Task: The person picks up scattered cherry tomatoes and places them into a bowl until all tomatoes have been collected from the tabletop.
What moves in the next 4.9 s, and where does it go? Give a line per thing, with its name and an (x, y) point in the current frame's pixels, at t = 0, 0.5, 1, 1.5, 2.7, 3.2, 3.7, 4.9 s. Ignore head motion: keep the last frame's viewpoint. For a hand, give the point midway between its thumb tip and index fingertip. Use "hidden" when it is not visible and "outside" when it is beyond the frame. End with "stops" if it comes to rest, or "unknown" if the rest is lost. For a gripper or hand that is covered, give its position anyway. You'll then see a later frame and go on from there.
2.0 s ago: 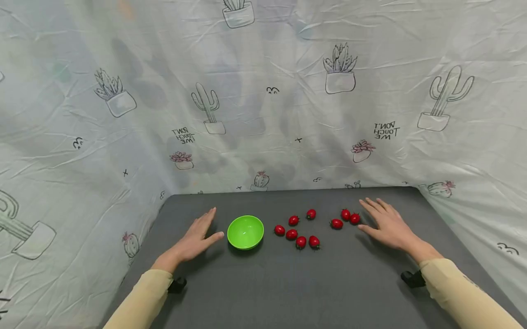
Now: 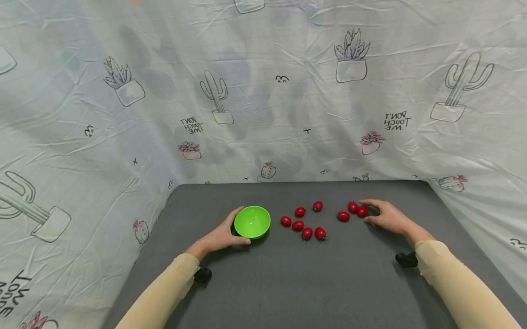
red cherry tomato: (362, 211) (362, 211) (361, 213) (361, 213) (323, 201) (301, 202) (279, 206) (253, 218)
right hand: (361, 211) (361, 211) (360, 214) (361, 215) (320, 203) (298, 205) (275, 209) (250, 220)

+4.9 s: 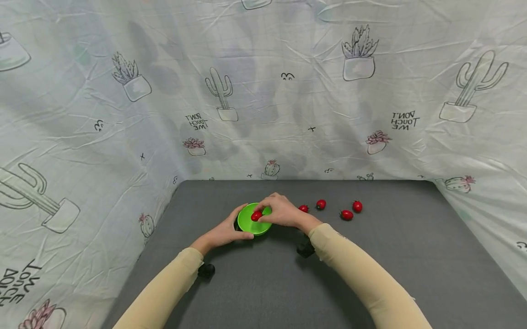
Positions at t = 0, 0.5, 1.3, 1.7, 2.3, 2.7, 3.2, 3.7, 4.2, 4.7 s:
right hand: (253, 218) (253, 223) (275, 206) (305, 195) (340, 191) (355, 195) (360, 203) (360, 206) stops

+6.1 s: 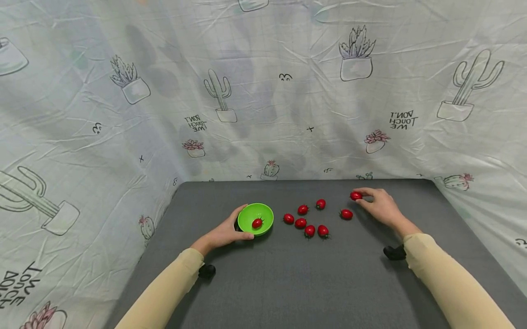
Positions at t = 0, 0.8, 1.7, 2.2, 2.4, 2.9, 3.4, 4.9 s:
red cherry tomato: (356, 196) (322, 189) (287, 194) (274, 199) (271, 203) (263, 210) (262, 219) (261, 226)
right hand: (355, 196) (320, 189) (284, 195) (271, 201) (267, 204) (260, 213) (258, 221) (327, 195)

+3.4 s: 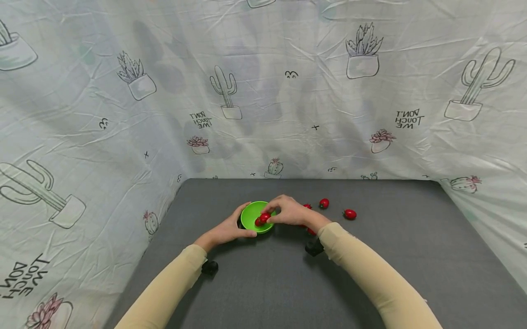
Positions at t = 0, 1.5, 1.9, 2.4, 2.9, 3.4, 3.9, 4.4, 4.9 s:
right hand: (262, 219) (331, 194) (344, 197) (351, 203) (351, 209) (349, 213) stops

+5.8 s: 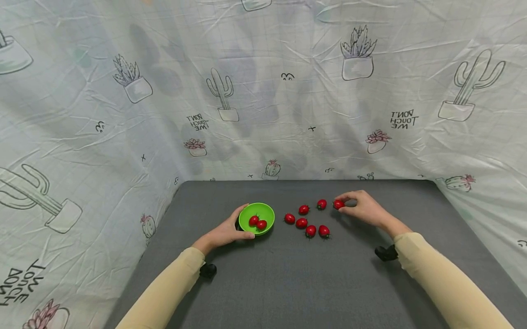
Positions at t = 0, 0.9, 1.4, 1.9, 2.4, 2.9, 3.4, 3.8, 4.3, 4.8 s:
red cherry tomato: (338, 204) (307, 195) (291, 194) (281, 196) (270, 200) (265, 211) (264, 224) stops
right hand: (336, 205) (304, 196) (287, 195) (276, 197) (266, 202) (261, 214) (261, 217) (271, 208) (301, 205) (319, 205)

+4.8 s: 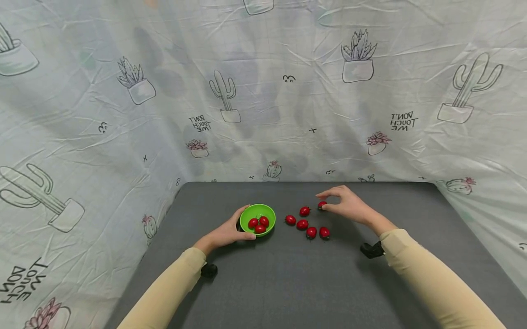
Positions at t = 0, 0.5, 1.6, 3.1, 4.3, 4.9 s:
red cherry tomato: (322, 206) (322, 206) (322, 206) (315, 197) (288, 196) (272, 200)
right hand: (318, 203) (326, 201) (320, 204) (312, 198) (284, 197) (267, 201)

